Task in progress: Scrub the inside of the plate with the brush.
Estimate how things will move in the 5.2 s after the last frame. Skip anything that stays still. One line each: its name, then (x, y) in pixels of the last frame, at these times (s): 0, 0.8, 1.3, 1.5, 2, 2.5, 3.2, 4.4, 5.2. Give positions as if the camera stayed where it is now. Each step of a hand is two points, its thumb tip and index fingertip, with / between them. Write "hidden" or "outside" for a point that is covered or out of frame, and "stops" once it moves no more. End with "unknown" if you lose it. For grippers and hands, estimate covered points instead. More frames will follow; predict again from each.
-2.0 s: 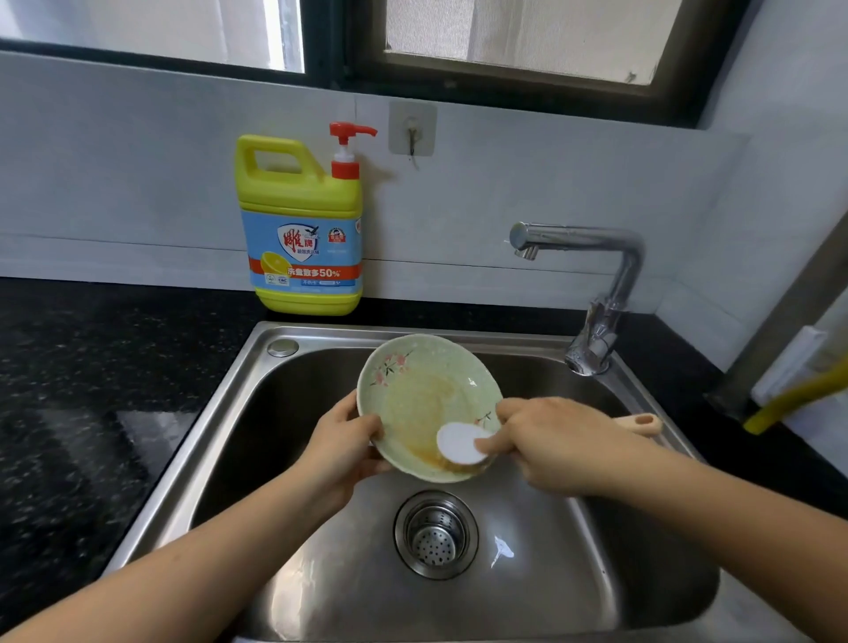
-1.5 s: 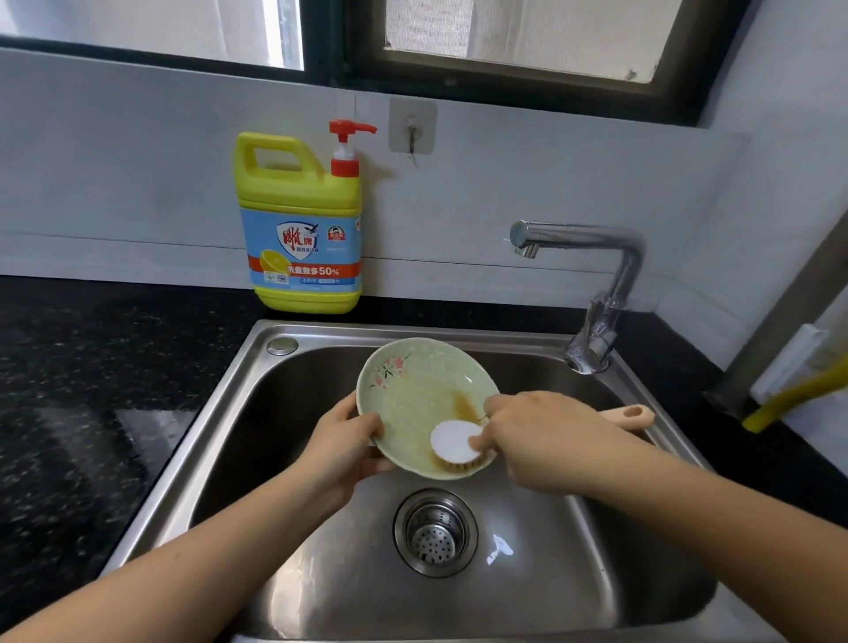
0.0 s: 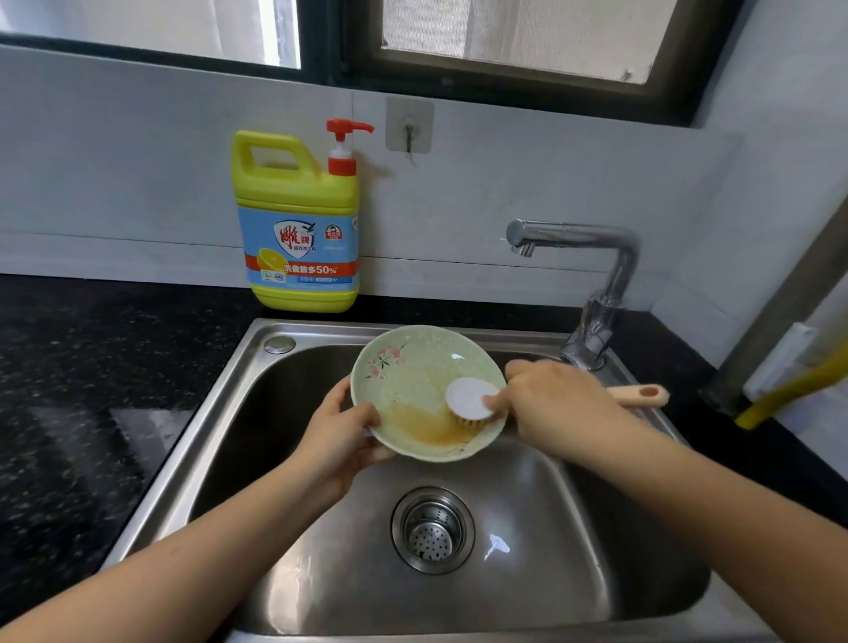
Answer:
pale green floral plate: (429, 394) (448, 397) (436, 396) (431, 392) (428, 389) (417, 385) (415, 392) (420, 388) (429, 388)
dish brush with white head and wooden handle: (478, 398) (404, 354) (492, 373) (472, 426) (481, 386) (388, 410) (401, 400) (424, 409) (397, 378)
left hand: (379, 423)/(383, 375) (392, 424)/(408, 378) (381, 419)/(383, 365) (379, 417)/(378, 362) (377, 402)/(378, 365) (365, 389)/(364, 379) (367, 386)/(368, 379) (384, 419)/(369, 378) (391, 419)/(379, 378)
right hand: (491, 394)/(477, 383) (433, 375)/(401, 338) (521, 395)/(512, 381) (498, 428)/(480, 416) (494, 381)/(483, 368) (418, 433)/(384, 396) (430, 413)/(400, 384) (461, 427)/(421, 387) (428, 420)/(411, 390)

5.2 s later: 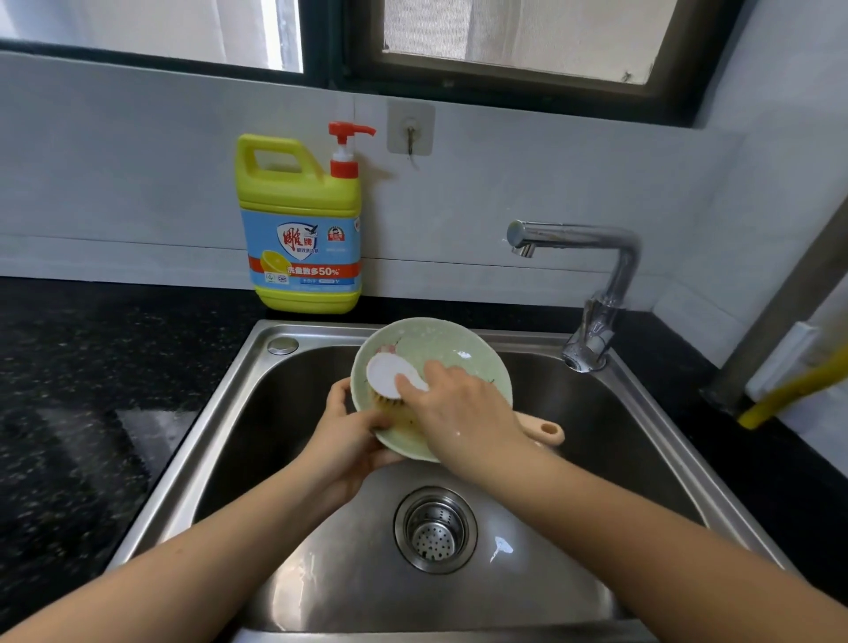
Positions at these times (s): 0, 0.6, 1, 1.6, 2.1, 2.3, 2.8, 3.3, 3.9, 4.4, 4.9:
pale green floral plate: (431, 388) (419, 386) (417, 383) (413, 380) (416, 401) (413, 423) (422, 426) (446, 413) (433, 411) (429, 401) (431, 422)
dish brush with white head and wooden handle: (399, 378) (461, 415) (465, 362) (456, 398) (504, 369) (509, 389) (486, 409) (417, 412) (458, 454) (533, 359) (511, 365)
left hand: (393, 419)/(381, 379) (380, 416)/(366, 371) (380, 413)/(367, 372) (376, 404)/(364, 371) (371, 424)/(365, 376) (366, 436)/(370, 383) (372, 433)/(375, 385) (385, 388)/(401, 387) (375, 391)/(384, 376) (368, 384)/(383, 377) (404, 380)/(368, 362)
right hand: (430, 420)/(414, 390) (505, 428)/(484, 424) (511, 427)/(498, 401) (489, 409)/(454, 383) (520, 386)/(503, 361) (526, 405)/(508, 385) (509, 422)/(485, 398) (472, 449)/(455, 442) (492, 455)/(458, 437) (507, 379)/(515, 389) (503, 409)/(498, 414)

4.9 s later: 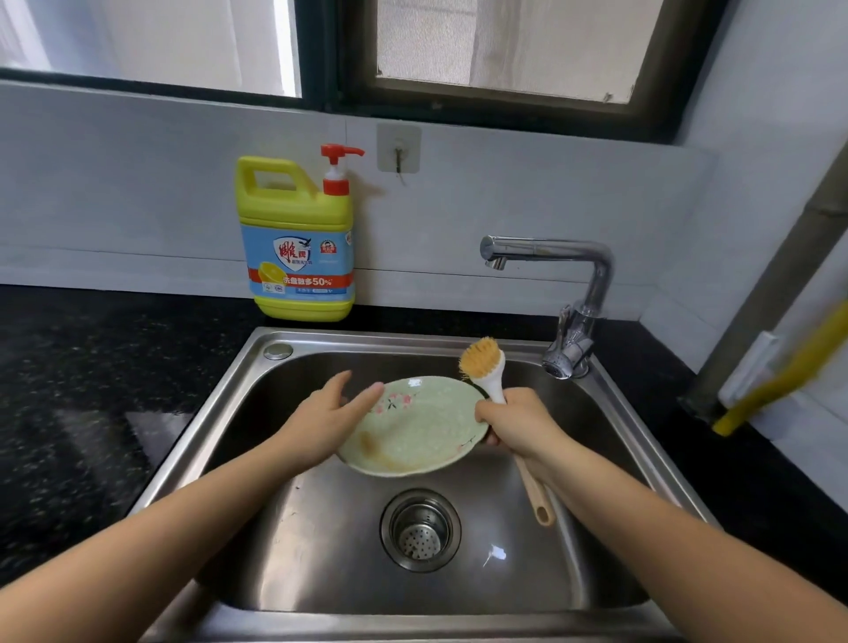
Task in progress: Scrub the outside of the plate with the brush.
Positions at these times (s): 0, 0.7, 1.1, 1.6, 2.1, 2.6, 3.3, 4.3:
pale green floral plate: (412, 424) (422, 422) (402, 426) (395, 422) (385, 416) (378, 404) (397, 433) (378, 410)
dish brush with white head and wooden handle: (489, 371) (483, 375) (440, 372) (454, 357) (448, 360) (435, 357) (460, 356) (398, 339)
left hand: (385, 384)/(355, 367) (401, 451)/(400, 420) (398, 430)/(395, 400) (385, 431)/(382, 402) (377, 426)/(374, 396) (362, 402)/(353, 364) (384, 427)/(380, 383) (379, 415)/(373, 386)
right hand: (482, 413)/(476, 418) (463, 378)/(466, 420) (458, 400)/(436, 345) (483, 378)/(461, 318) (475, 375)/(446, 321) (460, 387)/(431, 332) (434, 417)/(436, 362) (403, 346)/(396, 303)

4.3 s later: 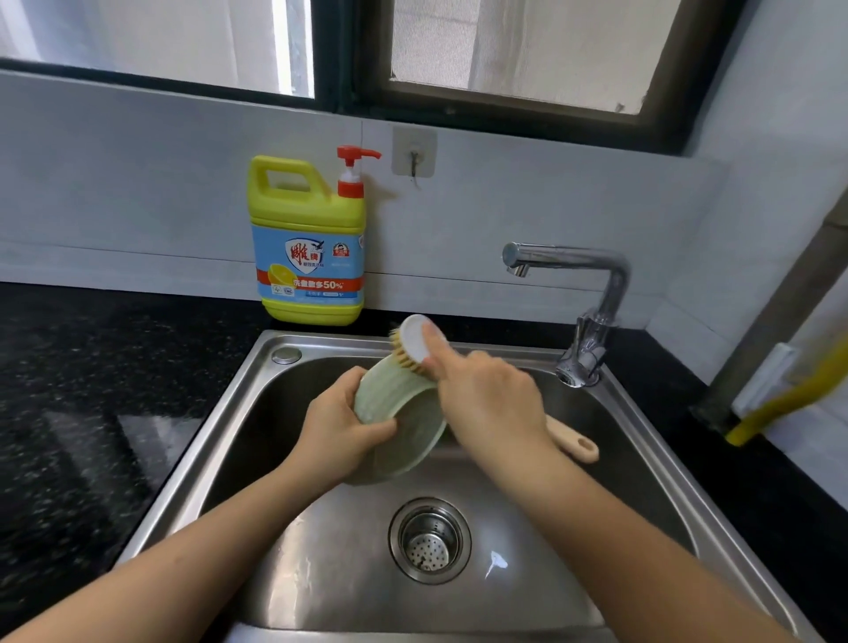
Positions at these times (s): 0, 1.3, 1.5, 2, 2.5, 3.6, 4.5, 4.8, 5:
pale green floral plate: (396, 418) (397, 418) (396, 412) (399, 412) (403, 416) (405, 409) (390, 394) (382, 385) (381, 388)
dish brush with white head and wooden handle: (419, 345) (400, 364) (458, 353) (470, 363) (456, 352) (474, 346) (475, 363) (469, 369) (457, 393)
left hand: (398, 423)/(391, 393) (397, 421)/(390, 392) (393, 413)/(381, 373) (391, 405)/(376, 364) (389, 406)/(374, 365) (368, 397)/(364, 357) (348, 377)/(350, 356) (340, 372)/(350, 354) (341, 374)/(352, 357)
right hand: (424, 353)/(417, 308) (418, 381)/(416, 353) (467, 346)/(462, 328) (481, 360)/(474, 329) (466, 370)/(466, 326) (494, 361)/(483, 326) (495, 384)/(486, 347) (486, 392)/(479, 356) (474, 413)/(466, 377)

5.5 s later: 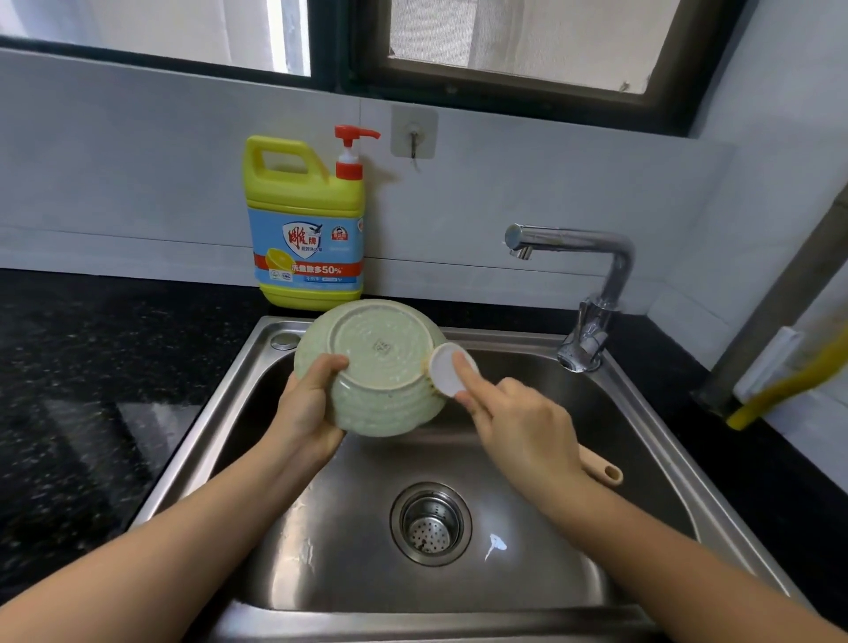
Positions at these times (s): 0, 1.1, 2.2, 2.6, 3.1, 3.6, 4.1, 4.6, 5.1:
pale green floral plate: (374, 367) (368, 360) (401, 382) (416, 400) (396, 407) (395, 403) (406, 401) (399, 394) (398, 395)
dish brush with white head and wooden handle: (452, 371) (452, 387) (491, 335) (489, 337) (393, 348) (412, 359) (427, 362) (431, 379) (413, 358)
left hand: (350, 361)/(347, 345) (340, 357)/(332, 334) (362, 377)/(368, 334) (402, 406)/(386, 351) (400, 416)/(397, 371) (401, 402)/(386, 357) (397, 387)/(382, 348) (385, 377)/(372, 344) (382, 368)/(373, 343)
right hand: (460, 397)/(458, 362) (468, 412)/(460, 365) (501, 342)/(494, 313) (501, 337)/(491, 312) (403, 378)/(399, 323) (425, 385)/(418, 349) (440, 392)/(434, 353) (443, 409)/(435, 371) (428, 383)/(422, 349)

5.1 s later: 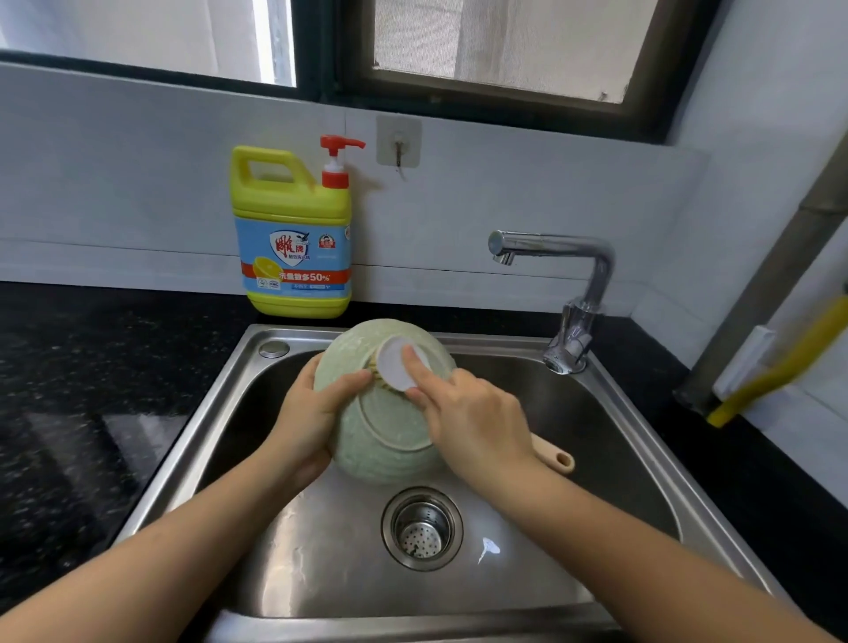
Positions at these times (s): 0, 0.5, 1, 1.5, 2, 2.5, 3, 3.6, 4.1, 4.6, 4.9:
pale green floral plate: (386, 400) (374, 391) (376, 393) (371, 383) (370, 388) (388, 404) (402, 390) (388, 404) (383, 400) (390, 411) (395, 411)
dish brush with white head and wooden handle: (400, 363) (450, 383) (377, 377) (441, 390) (392, 340) (455, 322) (490, 343) (424, 330) (431, 334) (420, 362) (478, 329)
left hand: (369, 374)/(360, 350) (355, 369)/(342, 346) (355, 367)/(347, 347) (352, 364)/(337, 339) (362, 378)/(350, 346) (351, 379)/(356, 350) (370, 378)/(371, 362) (386, 400)/(367, 357) (380, 403)/(366, 354) (390, 403)/(374, 360) (394, 400)/(375, 360)
right hand: (414, 388)/(409, 354) (467, 400)/(456, 375) (389, 399)/(381, 369) (457, 414)/(444, 382) (398, 354)/(398, 312) (418, 352)/(443, 307) (446, 362)/(454, 372) (433, 337)/(438, 301) (442, 334)/(444, 300) (432, 381)/(430, 347) (477, 346)/(487, 299)

